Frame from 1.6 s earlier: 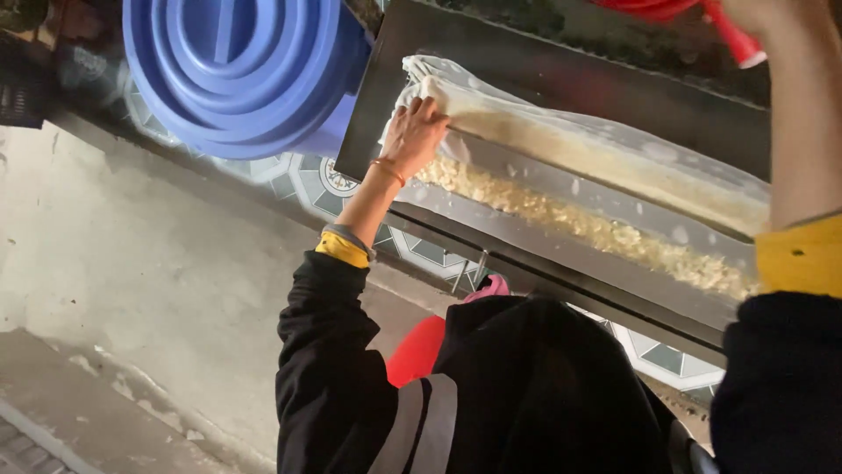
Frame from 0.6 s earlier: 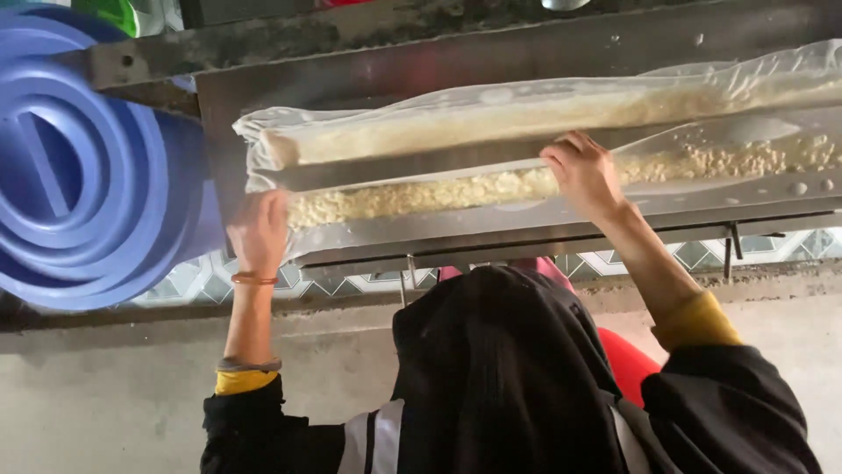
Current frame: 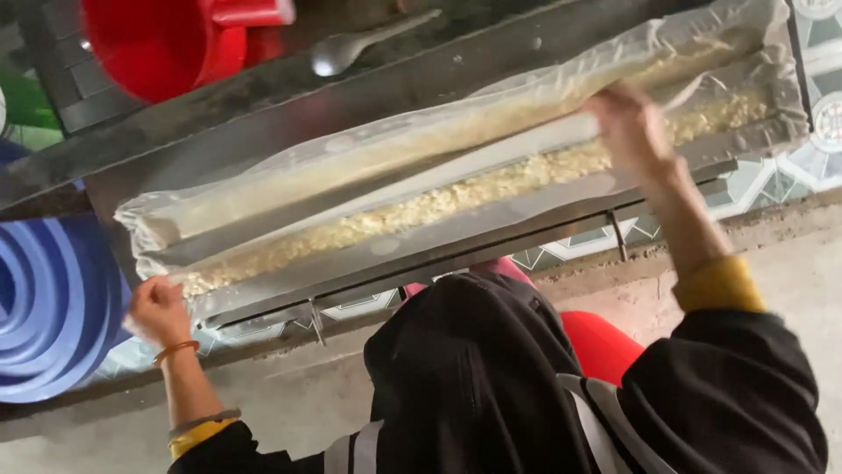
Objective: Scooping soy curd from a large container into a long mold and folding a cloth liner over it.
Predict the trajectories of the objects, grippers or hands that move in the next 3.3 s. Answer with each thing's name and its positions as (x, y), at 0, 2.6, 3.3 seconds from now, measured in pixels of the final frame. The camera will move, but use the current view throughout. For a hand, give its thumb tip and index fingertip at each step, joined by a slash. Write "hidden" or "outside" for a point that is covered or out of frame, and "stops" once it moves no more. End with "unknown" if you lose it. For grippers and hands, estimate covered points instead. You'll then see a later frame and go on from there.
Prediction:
white mesh cloth liner: (480, 187) (437, 184) (385, 200)
left hand: (159, 289)/(163, 276) (166, 264)/(172, 252) (147, 279)/(146, 279)
right hand: (597, 111)/(587, 110) (574, 106)/(575, 110) (292, 242)/(292, 243)

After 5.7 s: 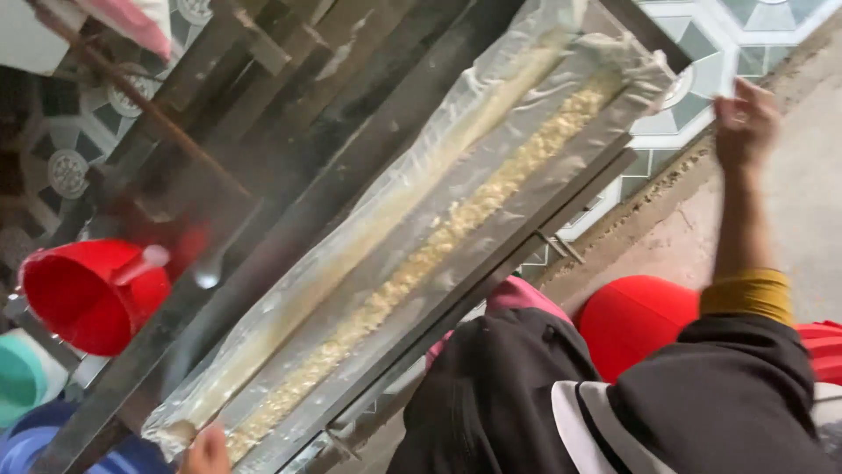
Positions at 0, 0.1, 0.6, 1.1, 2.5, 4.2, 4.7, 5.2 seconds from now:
white mesh cloth liner: (428, 257) (421, 258) (371, 303) (454, 221) (437, 253) (427, 264) (414, 270) (368, 300)
left hand: (219, 424)/(215, 423) (293, 293)/(296, 280) (605, 46)/(608, 32) (547, 78)/(549, 82) (416, 238)/(407, 229) (401, 253)/(404, 257) (382, 320)/(375, 307) (199, 456)/(205, 453)
right hand: (722, 96)/(734, 76) (682, 65)/(693, 50) (651, 59)/(647, 57) (616, 117)/(610, 117) unknown

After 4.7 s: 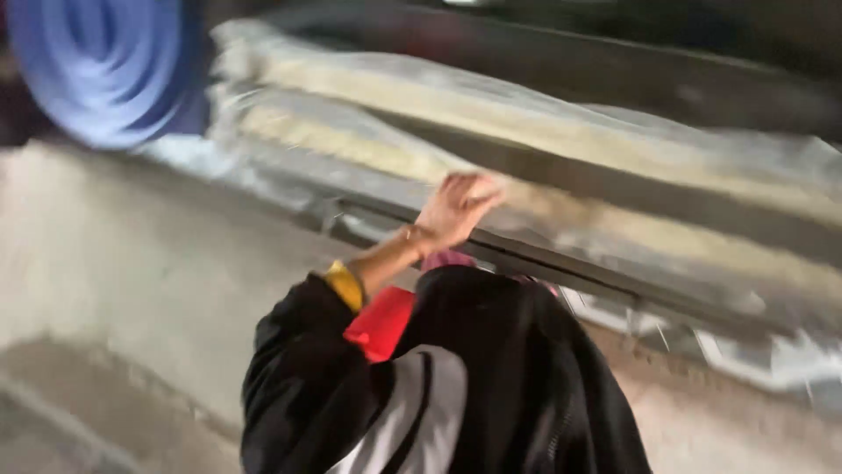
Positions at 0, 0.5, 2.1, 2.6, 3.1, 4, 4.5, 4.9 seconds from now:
white mesh cloth liner: (539, 204) (437, 170) (410, 181) (364, 158) (360, 159) (370, 162) (372, 168) (448, 191)
left hand: (487, 203)/(496, 189) (237, 97)/(244, 102) (167, 134)/(202, 126) (212, 116)/(214, 104) (220, 143)/(217, 158) (238, 140)/(232, 137) (208, 123)/(205, 128) (213, 158)/(216, 152)

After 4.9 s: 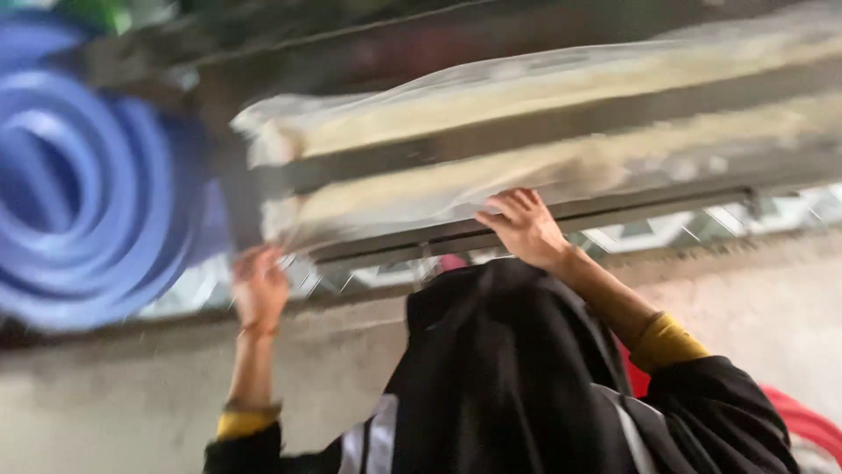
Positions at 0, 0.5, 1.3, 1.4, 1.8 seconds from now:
white mesh cloth liner: (566, 169) (606, 161) (659, 146) (650, 142) (659, 147)
left hand: (274, 261)/(278, 254) (513, 180)/(520, 170) (678, 166)/(679, 158) (725, 159)/(718, 144) (734, 114)/(748, 121)
right hand: (495, 211)/(487, 214) (730, 149)/(734, 153) outside outside outside

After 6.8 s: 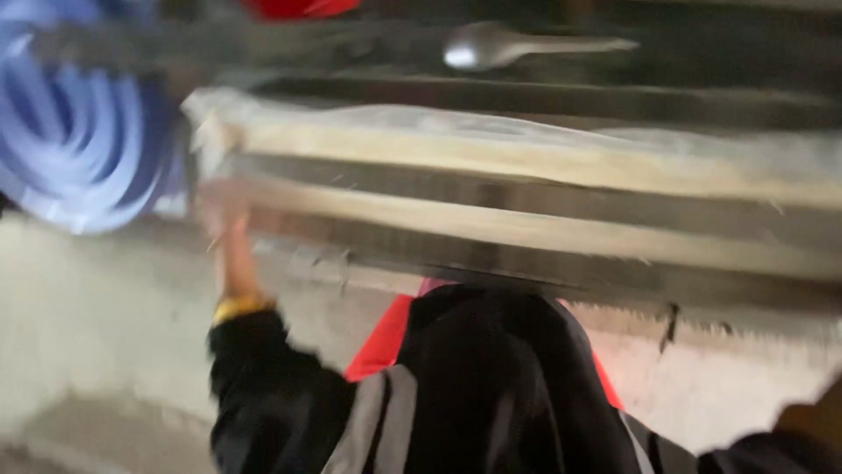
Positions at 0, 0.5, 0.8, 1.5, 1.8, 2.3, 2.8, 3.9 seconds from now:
white mesh cloth liner: (526, 147) (526, 147) (494, 124) (543, 152) (556, 159) (500, 147) (509, 144) (535, 141)
left hand: (233, 209)/(216, 190) (191, 139)/(181, 135) (217, 111)/(213, 108) (200, 182)/(204, 177) (189, 165)/(190, 165) (276, 66)/(265, 70) (186, 138)/(189, 132) (217, 100)/(209, 99)

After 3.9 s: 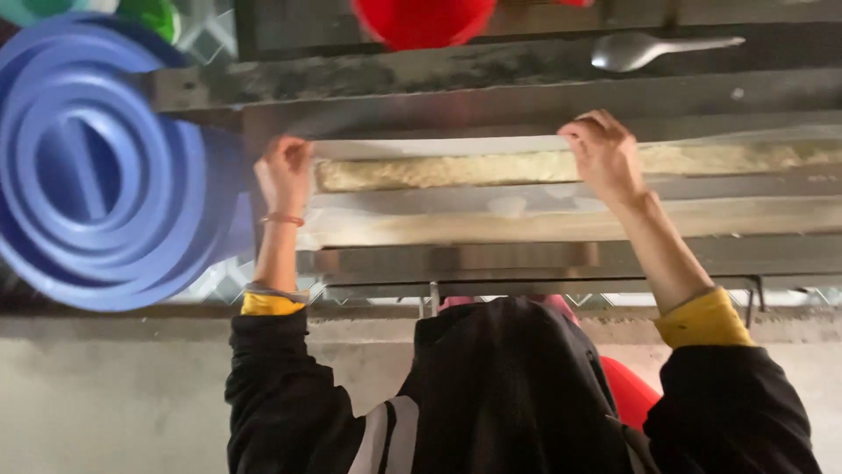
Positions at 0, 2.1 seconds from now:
white mesh cloth liner: (559, 163) (576, 183)
left hand: (309, 145)/(302, 145) (285, 122)/(261, 106)
right hand: (568, 134)/(563, 135) outside

